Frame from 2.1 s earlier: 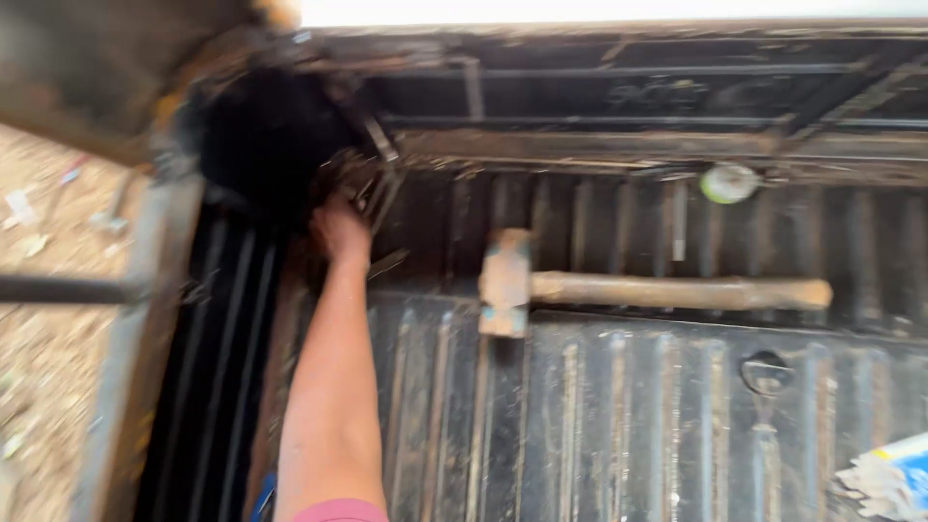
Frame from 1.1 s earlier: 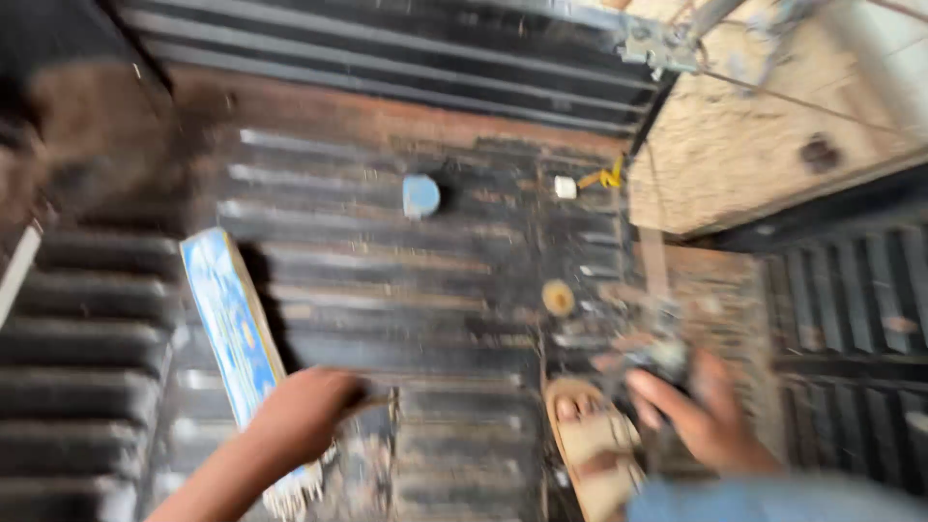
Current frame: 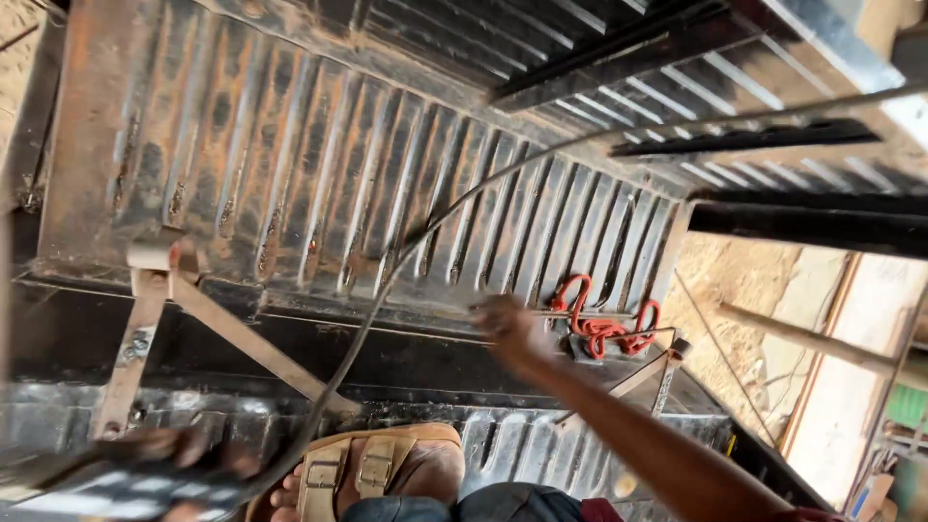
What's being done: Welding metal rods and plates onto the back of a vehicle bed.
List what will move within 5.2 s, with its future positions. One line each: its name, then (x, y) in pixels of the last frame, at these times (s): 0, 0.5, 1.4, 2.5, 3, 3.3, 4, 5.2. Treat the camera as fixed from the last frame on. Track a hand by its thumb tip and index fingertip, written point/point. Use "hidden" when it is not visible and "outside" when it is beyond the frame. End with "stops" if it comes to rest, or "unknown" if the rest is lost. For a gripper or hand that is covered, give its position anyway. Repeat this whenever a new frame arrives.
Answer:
welding electrode holder with electrode: (130, 486) outside hidden outside hidden hidden hidden hidden
left hand: (196, 452)/(163, 406) outside unknown
right hand: (482, 334)/(476, 321) (508, 322)/(504, 317) outside outside/(105, 442) unknown

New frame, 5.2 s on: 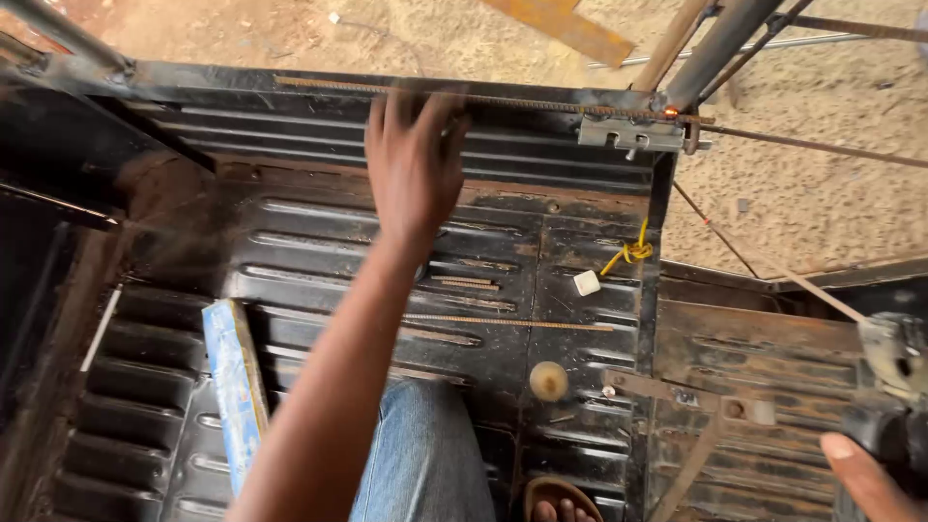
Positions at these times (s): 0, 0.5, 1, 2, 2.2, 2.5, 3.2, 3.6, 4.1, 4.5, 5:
welding electrode holder with electrode: hidden hidden outside (903, 435) (921, 438) outside outside outside outside outside (884, 337)
short rebar piece: (463, 280) (463, 280) (580, 269) (687, 212) (694, 206) (700, 205) (711, 206) (716, 206) (725, 203) (737, 205) (747, 204)
left hand: (462, 129)/(456, 118) (461, 285)/(462, 270) (584, 295)/(591, 289) (682, 242)/(691, 249) (685, 240)/(693, 246) (689, 240)/(697, 247) (690, 238)/(698, 248) (692, 239)/(699, 245) (692, 237)/(699, 241) (693, 237)/(702, 248) (699, 235)/(709, 246)

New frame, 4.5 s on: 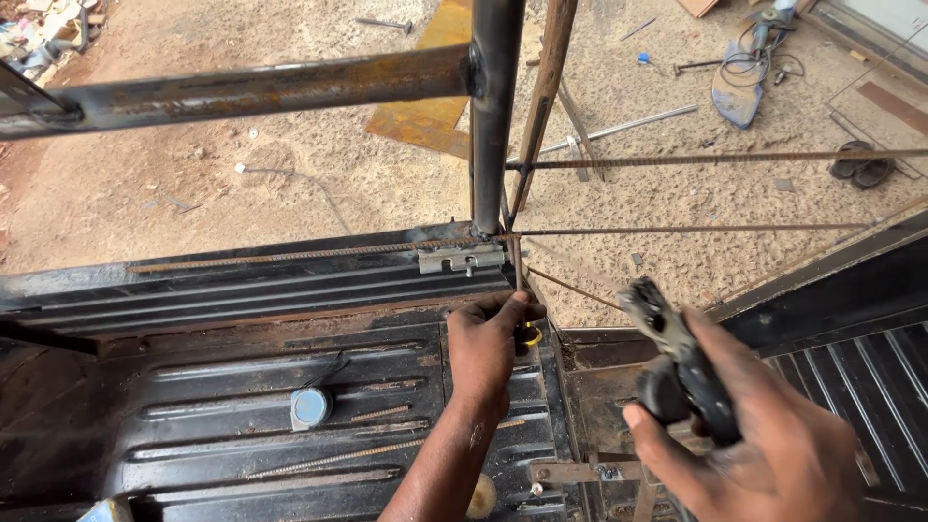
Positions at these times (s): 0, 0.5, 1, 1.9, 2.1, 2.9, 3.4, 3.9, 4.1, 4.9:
welding electrode holder with electrode: (679, 362) (642, 341) (645, 346) (634, 347) (628, 346) (800, 412) (722, 436) (686, 455) (660, 411) (524, 372)
short rebar piece: (380, 413) (380, 413) (380, 413) (380, 413) (380, 413) (380, 413) (380, 413) (392, 375) (380, 384) outside
left hand: (520, 297)/(532, 303) (523, 295)/(535, 300) (525, 294)/(536, 296) (523, 292)/(535, 292) (524, 291)/(537, 293) (504, 413)/(498, 416) (365, 404)/(367, 402) (404, 410)/(401, 389) (413, 415)/(410, 403) (321, 372)/(332, 371)
right hand: (649, 415)/(700, 314) (617, 397)/(664, 298) (618, 401)/(660, 301) (603, 402)/(650, 296) (599, 403)/(646, 295) (776, 478)/(787, 410) (716, 474)/(710, 409) (698, 423)/(666, 408) (647, 469)/(666, 357) (506, 424)/(497, 309)

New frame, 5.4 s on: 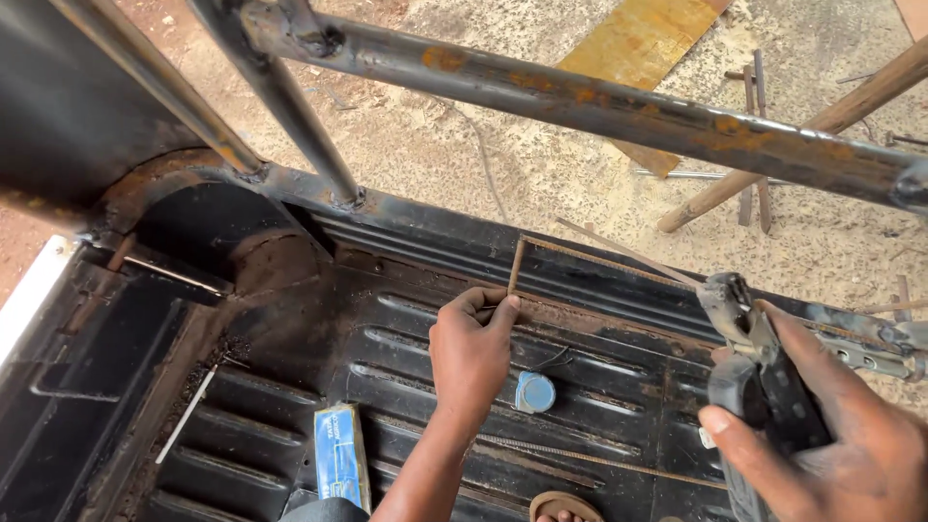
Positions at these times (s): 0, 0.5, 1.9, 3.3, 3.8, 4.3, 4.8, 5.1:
welding electrode holder with electrode: (761, 370) (705, 372) (682, 373) (625, 366) (632, 371) (629, 365) (635, 374) (681, 360)
short rebar piece: (516, 270) (504, 267) (502, 268) (492, 277) (492, 285) (497, 282) stops
left hand: (511, 297)/(511, 299) (499, 292)/(508, 300) (495, 294)/(495, 298) (489, 298)/(496, 307) stops
right hand: (717, 412)/(758, 310) (677, 422)/(726, 317) (651, 423)/(702, 324) (604, 410)/(640, 321) (604, 409)/(648, 317) (599, 409)/(641, 312) (602, 408)/(643, 313) (637, 395)/(697, 310)

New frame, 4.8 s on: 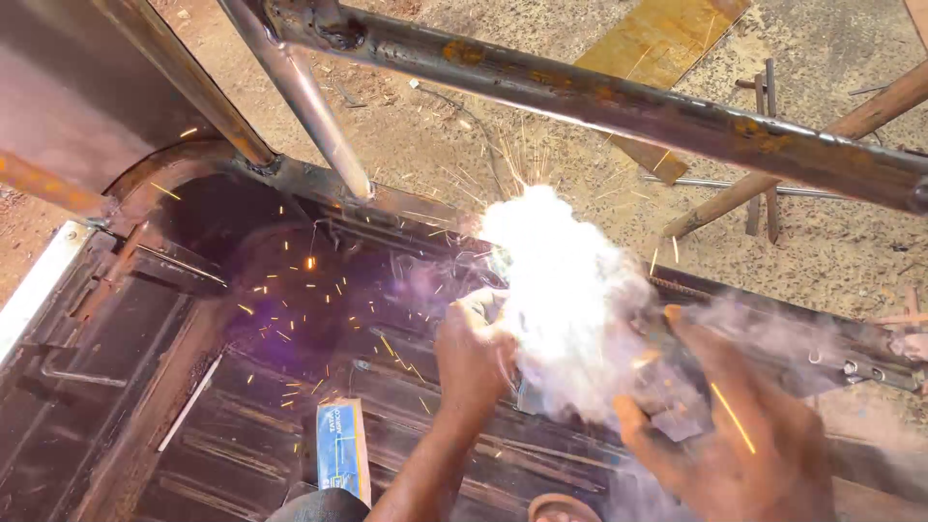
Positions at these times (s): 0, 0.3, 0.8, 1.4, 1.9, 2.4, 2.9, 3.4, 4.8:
welding electrode holder with electrode: (667, 377) (721, 366) (775, 387) outside outside outside outside outside outside
long thin rebar rod: (584, 458) (584, 458) (584, 458) (584, 458) (614, 348) outside outside (913, 184) (910, 170)
short rebar piece: (525, 272) (527, 270) (521, 269) (454, 223) stops
left hand: (518, 300)/(508, 300) (518, 296)/(515, 298) (510, 294)/(511, 300) (530, 391)/(536, 387) (564, 398)/(576, 383) (668, 329)/(674, 312) (643, 325)/(648, 309) (642, 325)/(644, 312) (635, 317)/(642, 302)
right hand: (630, 410)/(678, 314) (671, 400)/(741, 315) (729, 413)/(806, 329) outside outside outside outside outside outside

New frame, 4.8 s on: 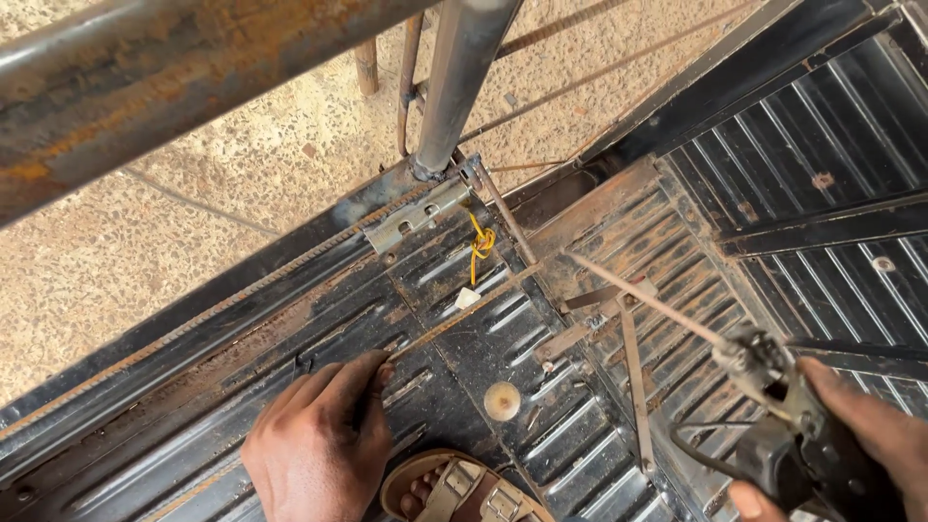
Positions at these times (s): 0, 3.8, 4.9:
welding electrode holder with electrode: (790, 421) (412, 396) (437, 362)
long thin rebar rod: (365, 377) outside (317, 447)
left hand: (382, 378)/(372, 358) (383, 389)/(368, 379) (425, 335)/(409, 318)
right hand: (863, 475)/(858, 415) (432, 408)/(405, 376) (488, 272)/(457, 249)

